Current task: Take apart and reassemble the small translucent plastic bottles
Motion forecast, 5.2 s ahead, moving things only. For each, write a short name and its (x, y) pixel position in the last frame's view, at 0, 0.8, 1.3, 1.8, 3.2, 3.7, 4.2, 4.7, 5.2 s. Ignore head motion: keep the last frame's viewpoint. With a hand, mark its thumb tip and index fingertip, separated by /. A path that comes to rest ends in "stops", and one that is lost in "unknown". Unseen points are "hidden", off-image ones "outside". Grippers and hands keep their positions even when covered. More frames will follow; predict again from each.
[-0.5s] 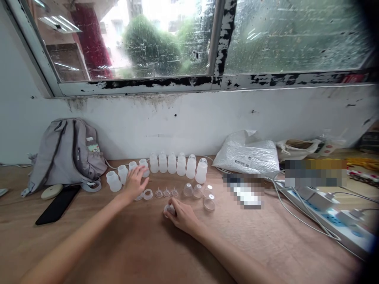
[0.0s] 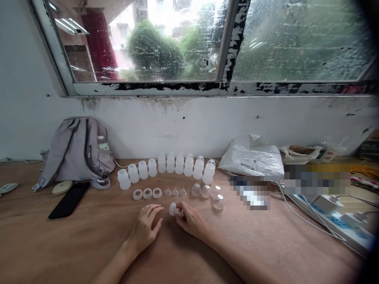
translucent screw collar ring: (173, 209) (166, 223) (139, 206) (134, 206) stops
clear silicone nipple: (177, 211) (169, 223) (170, 216) (170, 210) (167, 200) stops
translucent baby bottle: (162, 164) (162, 164) (162, 164) (162, 164) (162, 164) (161, 167) (166, 217) (173, 237) (173, 243)
clear dome bottle cap: (162, 155) (162, 155) (162, 155) (162, 155) (162, 155) (170, 178) (183, 212) (190, 232) (193, 236)
left hand: (160, 219)/(164, 208) (164, 232)/(168, 217) (140, 211)/(140, 206) (136, 208)/(134, 200) (137, 208)/(136, 196) (133, 201)/(134, 198) (162, 228)/(159, 207) (169, 247)/(172, 227) (175, 253)/(171, 239)
right hand: (178, 214)/(177, 210) (175, 229)/(167, 221) (173, 219)/(168, 215) (174, 213)/(168, 208) (162, 162)/(161, 149) (162, 166)/(162, 159) (183, 216)/(182, 207) (184, 217)/(189, 234) (190, 219)/(188, 235)

